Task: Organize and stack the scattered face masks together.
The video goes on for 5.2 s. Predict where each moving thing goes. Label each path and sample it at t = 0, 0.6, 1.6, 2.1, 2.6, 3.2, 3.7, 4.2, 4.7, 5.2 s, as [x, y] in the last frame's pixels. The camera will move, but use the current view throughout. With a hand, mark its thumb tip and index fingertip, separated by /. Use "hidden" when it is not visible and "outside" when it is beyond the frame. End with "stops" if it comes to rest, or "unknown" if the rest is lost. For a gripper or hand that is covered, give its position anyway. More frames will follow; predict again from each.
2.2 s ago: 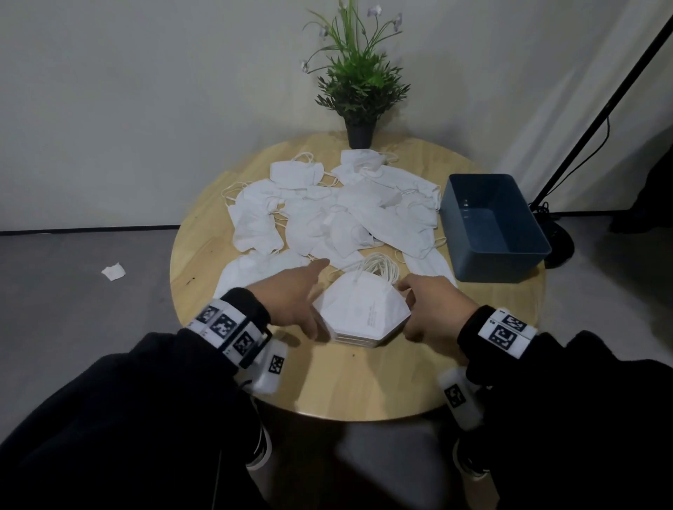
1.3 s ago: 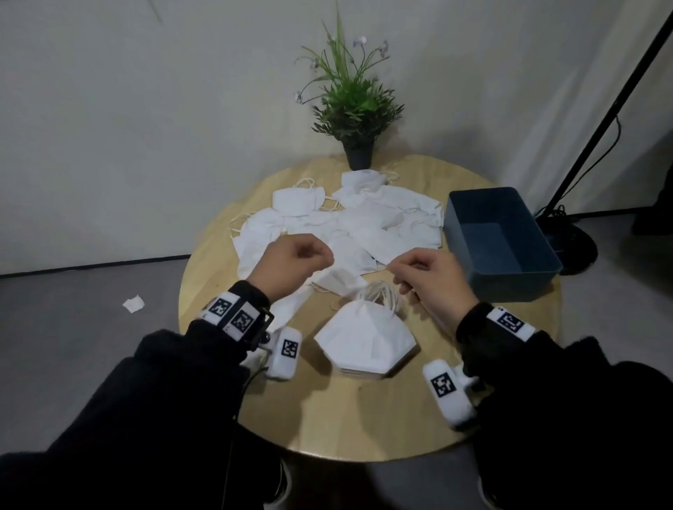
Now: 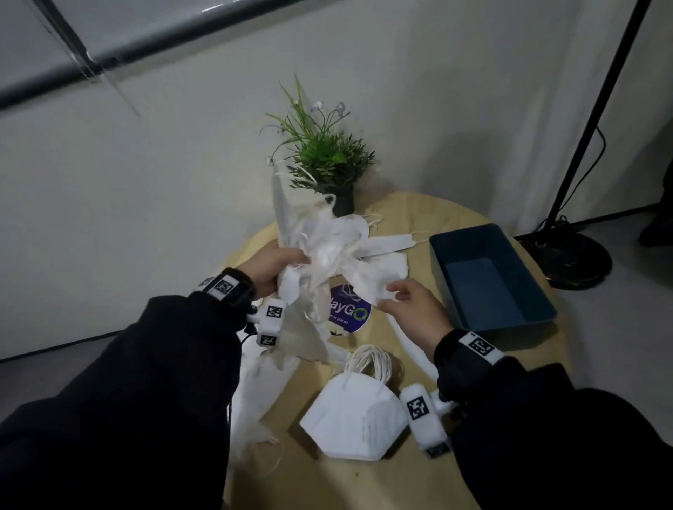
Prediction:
white folded mask: hidden [383, 280] [417, 253] [423, 252] [382, 271] [339, 359] [332, 347] [318, 336] [345, 336] [354, 347]
white folded mask: hidden hidden hidden [370, 272] [303, 282] [327, 340] [318, 334] [310, 325] [309, 335] [317, 372]
left hand: [309, 265]/[313, 258] [298, 283]/[294, 269] [370, 244]/[375, 248] [368, 273]/[360, 257] [285, 271]/[276, 282] [329, 309]/[327, 297] [297, 321]/[290, 282] [278, 323]/[280, 301] [277, 318]/[282, 311] [302, 339]/[309, 339]
right hand: [378, 300]/[386, 288] [360, 334]/[368, 341] [403, 276]/[397, 272] [415, 273]/[419, 259] [386, 285]/[390, 282] [332, 325]/[326, 334] [347, 332]/[341, 327] [363, 308]/[364, 315] [363, 330]/[381, 327] [370, 333]/[376, 323]

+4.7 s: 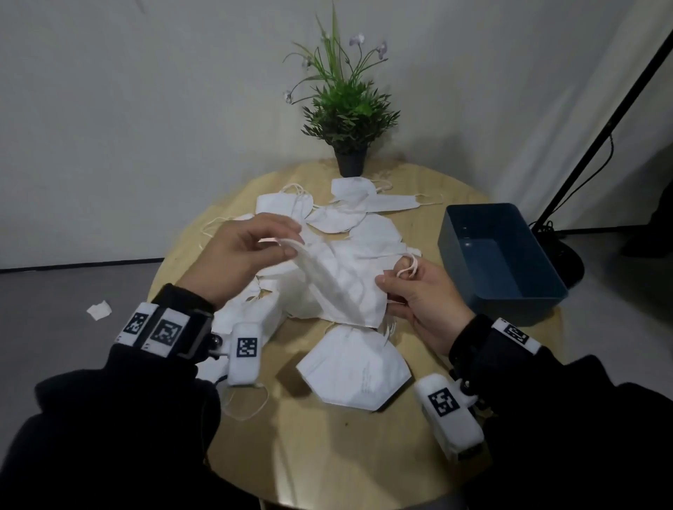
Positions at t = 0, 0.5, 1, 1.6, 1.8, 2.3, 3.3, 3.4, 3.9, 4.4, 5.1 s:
white folded mask: [355, 286] [363, 299] [365, 302] [352, 325] [350, 328] [342, 320] [343, 319] [343, 327] [358, 365] stops
white folded mask: [324, 276] [326, 316] [352, 296] [339, 322] [337, 324] [331, 316] [336, 313] [338, 321] [355, 356] stops
left hand: [291, 253]/[299, 245] [313, 281]/[324, 279] [331, 269]/[335, 263] [320, 286]/[332, 283] [325, 284]/[338, 282] [317, 272]/[333, 272] [305, 286]/[335, 263] [302, 298]/[333, 273] [320, 338]/[326, 311] [322, 406]/[310, 359] [306, 390]/[287, 372]
right hand: [377, 282]/[400, 280] [384, 286]/[395, 274] [384, 285]/[374, 275] [381, 269]/[362, 279] [349, 301]/[344, 275] [351, 304]/[371, 316] [385, 274]/[397, 276] [391, 283]/[390, 272] [419, 352]/[409, 350] [395, 399]/[391, 369] [393, 397]/[398, 374]

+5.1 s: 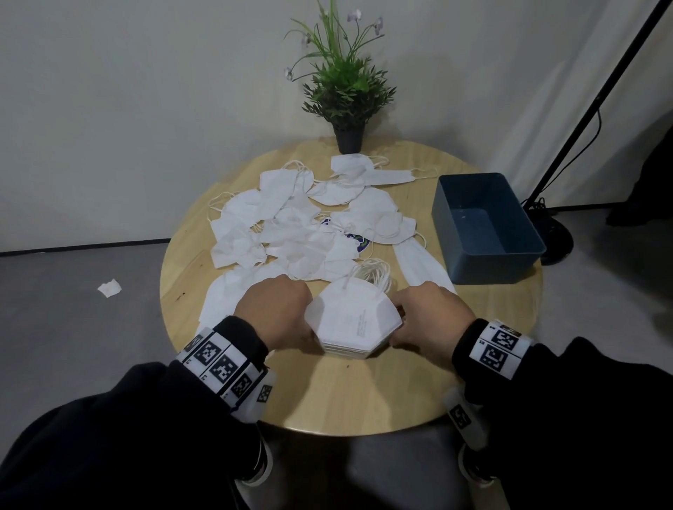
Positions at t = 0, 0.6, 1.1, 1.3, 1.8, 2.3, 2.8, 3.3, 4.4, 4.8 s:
white folded mask: [351, 165] [351, 165] [351, 165] [351, 165] [351, 165] [363, 180] [374, 196] [386, 211] [391, 208] [414, 193]
white folded mask: [335, 191] [335, 191] [335, 191] [335, 191] hidden hidden hidden hidden [357, 178] [345, 155]
long white fish-shaped mask: [387, 177] [387, 177] [387, 177] [387, 177] [387, 177] [395, 175] [393, 106] [369, 168] [388, 194] [396, 203]
left hand: [311, 336]/[294, 318] [286, 298]/[306, 280] [329, 318]/[339, 312] [329, 283]/[333, 284] [368, 191]/[366, 160] [373, 202]/[378, 164] [367, 155]/[375, 141] [341, 210]/[347, 201] [363, 173]/[357, 165] [351, 136]/[344, 139]
right hand: [388, 341]/[393, 322] [406, 302]/[394, 298] [372, 317]/[360, 307] [370, 266]/[377, 278] [397, 214]/[396, 209] [398, 210]/[400, 206] [394, 202]/[398, 201] [424, 187]/[425, 184] [444, 184]/[449, 172] [469, 171]/[476, 160]

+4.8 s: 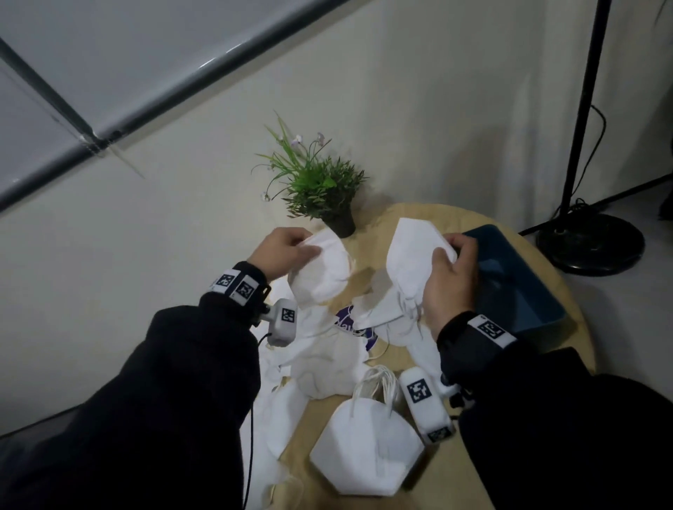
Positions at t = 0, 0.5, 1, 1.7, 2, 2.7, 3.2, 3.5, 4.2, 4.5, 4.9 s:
white folded mask: [416, 259] [398, 274] [392, 296] [402, 294] [387, 289] [357, 290] [355, 278] [357, 314] [346, 330] [374, 307] [364, 325]
white folded mask: [320, 267] [322, 277] [272, 342] [301, 359] [326, 376] [309, 371] [327, 359] [309, 364] [310, 357] [339, 335] [328, 366]
left hand: [319, 249]/[314, 253] [323, 283]/[276, 233] [262, 331]/[269, 324] [302, 342]/[311, 340] [332, 341]/[340, 337] [309, 335]/[316, 332] [317, 333]/[312, 326] [304, 326]/[303, 325] [303, 338]/[305, 338] [295, 318]/[323, 334] [308, 331]/[315, 321]
right hand: [441, 252]/[443, 240] [409, 262]/[418, 255] [384, 302]/[377, 297] [381, 314]/[383, 321] [353, 330]/[347, 334] [352, 334]/[366, 344] [356, 332]/[349, 352] [341, 337]/[350, 351] [341, 347]/[351, 298] [364, 335]/[354, 329] [356, 344]/[341, 334]

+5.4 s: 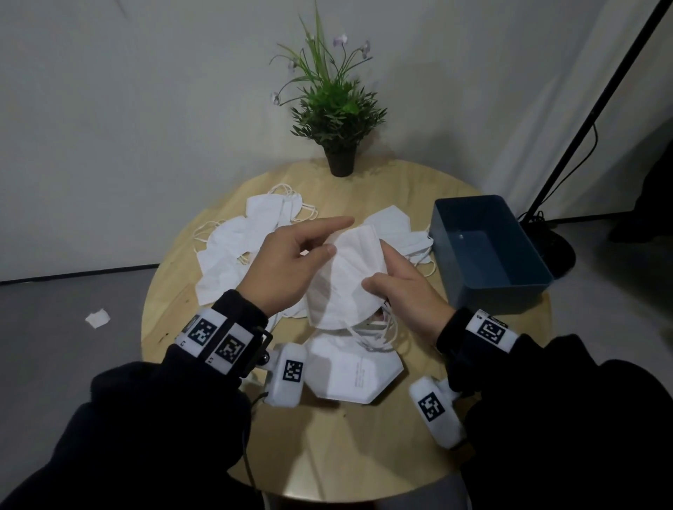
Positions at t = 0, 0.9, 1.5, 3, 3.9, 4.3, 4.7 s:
white folded mask: [346, 279] [332, 270] [337, 345] [347, 363] [352, 355] stops
white folded mask: [344, 279] [332, 268] [336, 341] [347, 357] [352, 353] stops
left hand: [330, 243]/[349, 219] [293, 250]/[293, 250] [300, 319]/[312, 317] [308, 363]/[301, 345] [328, 400]/[316, 337] [318, 390]/[310, 344] [316, 391]/[310, 342]
right hand: [368, 284]/[348, 243] [381, 251]/[411, 255] [388, 300]/[376, 277] [386, 374]/[400, 358] [381, 379]/[385, 354] [384, 391]/[388, 361] [382, 392]/[388, 359]

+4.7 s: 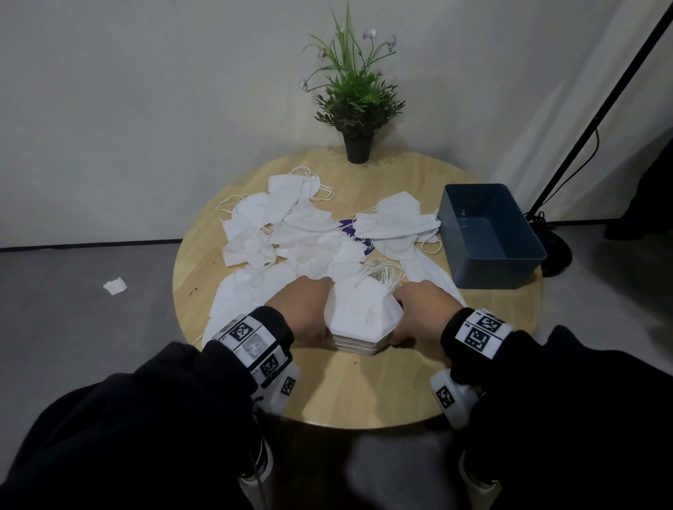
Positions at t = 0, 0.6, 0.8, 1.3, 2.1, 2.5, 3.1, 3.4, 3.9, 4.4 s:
long white fish-shaped mask: [396, 225] [396, 225] [396, 225] [396, 225] [408, 208] [358, 175] [358, 192] [357, 200] stops
white folded mask: [399, 205] [399, 205] [399, 205] [399, 205] [399, 205] [399, 205] [390, 208] [376, 148] [407, 185] [401, 185]
left hand: [333, 339]/[329, 298] [343, 306]/[352, 295] [339, 314]/[354, 305] [352, 267]/[357, 264] [394, 228]/[392, 217] [360, 198]/[350, 194] [380, 225]/[385, 206] [355, 152]/[340, 158] [298, 190]/[283, 187] [317, 184]/[291, 166]
right hand: [390, 344]/[397, 316] [384, 314]/[381, 304] [373, 322]/[365, 304] [403, 245]/[403, 260] [401, 243]/[398, 233] [407, 227]/[417, 221] [404, 238]/[406, 228] [398, 221]/[401, 218] [411, 208]/[407, 204] [408, 210]/[404, 209]

